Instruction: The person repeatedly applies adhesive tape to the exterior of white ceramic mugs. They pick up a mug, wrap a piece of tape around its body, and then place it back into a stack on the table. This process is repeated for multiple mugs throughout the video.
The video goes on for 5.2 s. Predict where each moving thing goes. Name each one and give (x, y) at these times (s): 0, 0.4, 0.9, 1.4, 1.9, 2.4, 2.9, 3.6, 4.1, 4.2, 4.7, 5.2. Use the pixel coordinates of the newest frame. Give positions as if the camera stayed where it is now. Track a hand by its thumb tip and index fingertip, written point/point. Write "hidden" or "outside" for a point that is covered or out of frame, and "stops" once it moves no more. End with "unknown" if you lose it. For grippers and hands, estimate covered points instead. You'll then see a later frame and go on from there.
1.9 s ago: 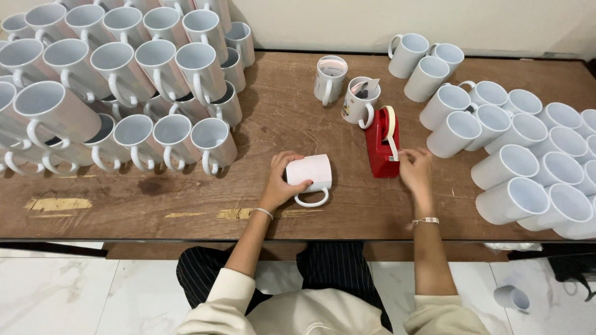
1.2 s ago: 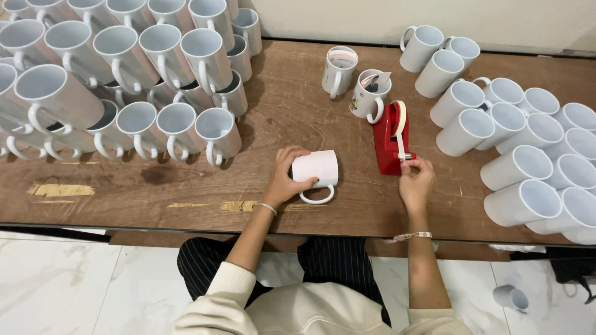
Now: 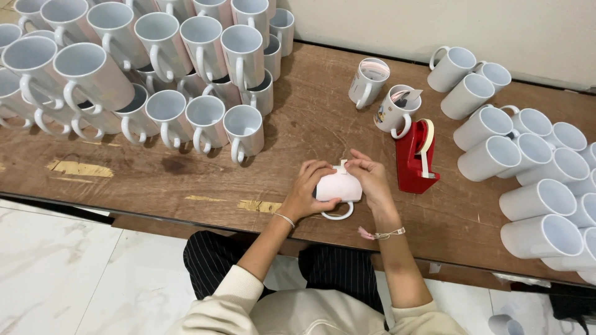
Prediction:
white ceramic mug: (338, 187) (338, 187) (338, 186) (340, 177) (339, 176) (338, 176) (336, 174) (336, 174) (334, 178) (333, 179) (171, 106) (138, 79)
left hand: (341, 200)/(335, 172) (341, 201)/(335, 173) (341, 201)/(336, 172) (341, 185)/(331, 158) (341, 183)/(332, 158) (340, 183)/(331, 158) (339, 184)/(330, 157) (337, 183)/(330, 157) (331, 182)/(303, 155) (329, 191)/(310, 172) (185, 134)/(179, 112) (151, 100)/(150, 86)
right hand: (345, 168)/(344, 164) (341, 171)/(356, 150) (341, 167)/(361, 149) (429, 171)/(434, 170) (428, 175)/(429, 176) (428, 189)/(431, 188) (342, 179)/(351, 170) (337, 179)/(349, 147) (336, 197)/(346, 157) (331, 199)/(345, 161) (198, 147)/(203, 108) (161, 114)/(163, 79)

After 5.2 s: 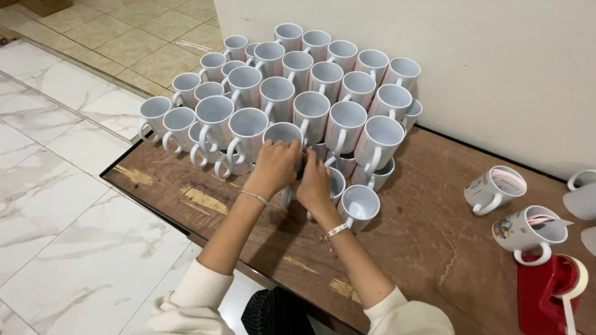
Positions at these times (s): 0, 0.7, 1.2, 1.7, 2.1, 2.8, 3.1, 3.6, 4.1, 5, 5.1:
white ceramic mug: outside outside outside outside (490, 298) (466, 289) (463, 289) (462, 289) (465, 283) (477, 293) (476, 293)
pale pink transfer paper: hidden hidden hidden hidden hidden hidden hidden (553, 217) (508, 314) (481, 300) (480, 300)
left hand: (288, 166)/(292, 154) (471, 274)/(476, 254) outside outside (486, 321)/(488, 287) (468, 288)/(461, 293) (465, 289)/(456, 294) (461, 289)/(453, 295) (472, 260)/(464, 256) (493, 322)/(484, 274) (481, 321)/(487, 285)
right hand: (293, 181)/(305, 150) (459, 269)/(472, 258) outside outside (490, 334)/(548, 299) (494, 296)/(509, 279) (539, 226)/(539, 230) (533, 219)/(540, 223) (502, 304)/(495, 288) (479, 310)/(492, 287) (480, 309)/(496, 286)

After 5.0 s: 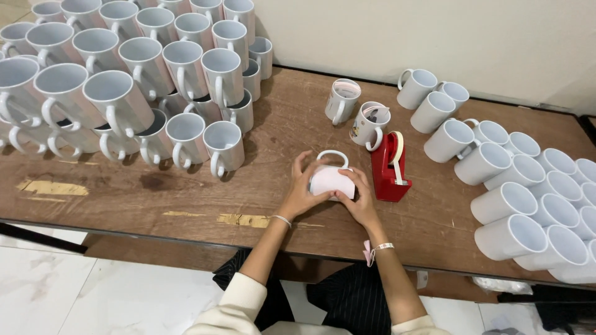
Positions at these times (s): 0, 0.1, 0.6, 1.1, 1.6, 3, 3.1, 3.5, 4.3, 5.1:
left hand: (338, 194)/(326, 160) (334, 198)/(333, 169) (333, 199)/(328, 168) (335, 202)/(332, 169) (337, 205)/(333, 172) (337, 211)/(339, 181) (337, 211)/(339, 181) (337, 210)/(338, 180) (336, 209)/(335, 179) (334, 209)/(334, 177)
right hand: (334, 192)/(340, 171) (335, 192)/(343, 170) (342, 194)/(354, 170) (345, 192)/(355, 173) (351, 192)/(356, 176) (398, 176)/(396, 176) (397, 176)/(398, 175) (400, 191)/(398, 191) (344, 178)/(345, 177) (340, 173)/(358, 164)

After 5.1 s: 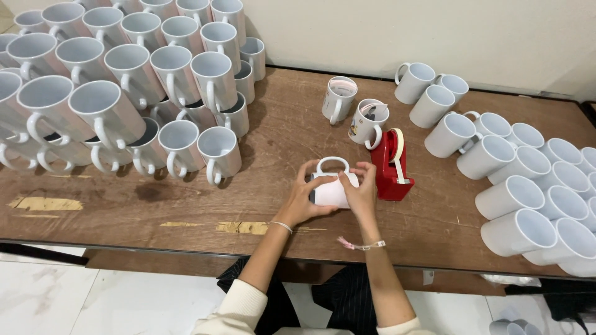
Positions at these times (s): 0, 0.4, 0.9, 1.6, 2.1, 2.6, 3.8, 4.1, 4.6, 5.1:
white ceramic mug: (333, 189) (335, 182) (334, 178) (333, 178) (334, 176) (333, 175) (335, 198) (336, 179) (331, 177) (329, 173)
pale pink transfer paper: (332, 193) (336, 180) (334, 176) (335, 176) (334, 172) (334, 172) (334, 209) hidden hidden hidden
left hand: (336, 212)/(334, 180) (336, 196)/(309, 154) (327, 185)/(321, 188) (325, 184)/(322, 187) (328, 181)/(323, 185) (330, 182)/(323, 188) (328, 180)/(327, 185) (333, 177)/(331, 174) (325, 181)/(326, 177) (324, 178)/(326, 176)
right hand: (340, 175)/(358, 165) (340, 183)/(356, 164) (412, 179)/(415, 175) (403, 190)/(403, 189) (359, 194)/(359, 190) (341, 183)/(358, 181) (344, 221)/(342, 179) (357, 201)/(348, 173) (352, 189)/(339, 168) (348, 81)/(345, 82)

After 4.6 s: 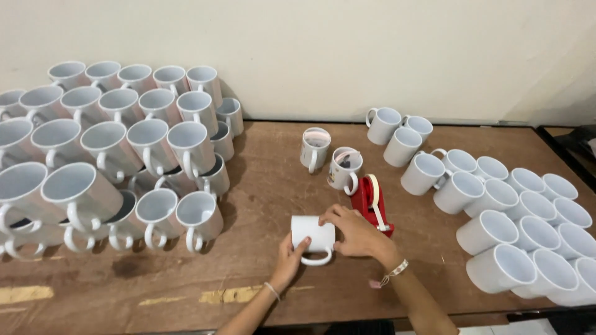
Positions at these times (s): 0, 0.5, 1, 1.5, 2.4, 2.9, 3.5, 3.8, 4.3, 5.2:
pale pink transfer paper: hidden (312, 134) (329, 170) (312, 232) (319, 233) (320, 233) (320, 235) (322, 234) (321, 236) (320, 240)
left hand: (308, 237)/(309, 231) (307, 234)/(309, 229) (312, 236)/(312, 234) (312, 237)/(317, 244) (323, 244)/(315, 222) (325, 245)/(316, 223) (325, 244)/(315, 223) (326, 245)/(316, 224) (326, 247)/(316, 225) (326, 251)/(315, 228)
right hand: (334, 247)/(319, 225) (321, 134)/(319, 134) (335, 172)/(330, 168) (318, 245)/(308, 227) (324, 241)/(333, 218) (325, 240)/(332, 217) (390, 222)/(393, 219) (382, 225)/(383, 222) (386, 239)/(387, 238) (322, 219)/(322, 217)

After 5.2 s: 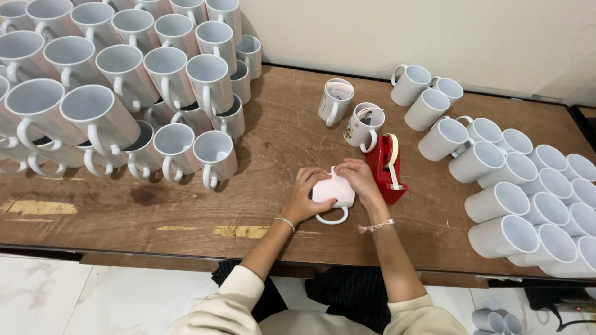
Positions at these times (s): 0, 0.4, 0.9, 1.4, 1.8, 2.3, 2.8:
pale pink transfer paper: (332, 190) (331, 191) (332, 191) (332, 177) stops
left hand: (338, 200)/(330, 177) (337, 201)/(330, 177) (340, 203)/(331, 178) (337, 187)/(327, 167) stops
right hand: (336, 170)/(336, 168) (331, 175)/(334, 166) (332, 171)/(337, 166) (399, 179)/(402, 179) (398, 179)/(396, 182) (396, 202)/(395, 202) (338, 189)/(342, 186)

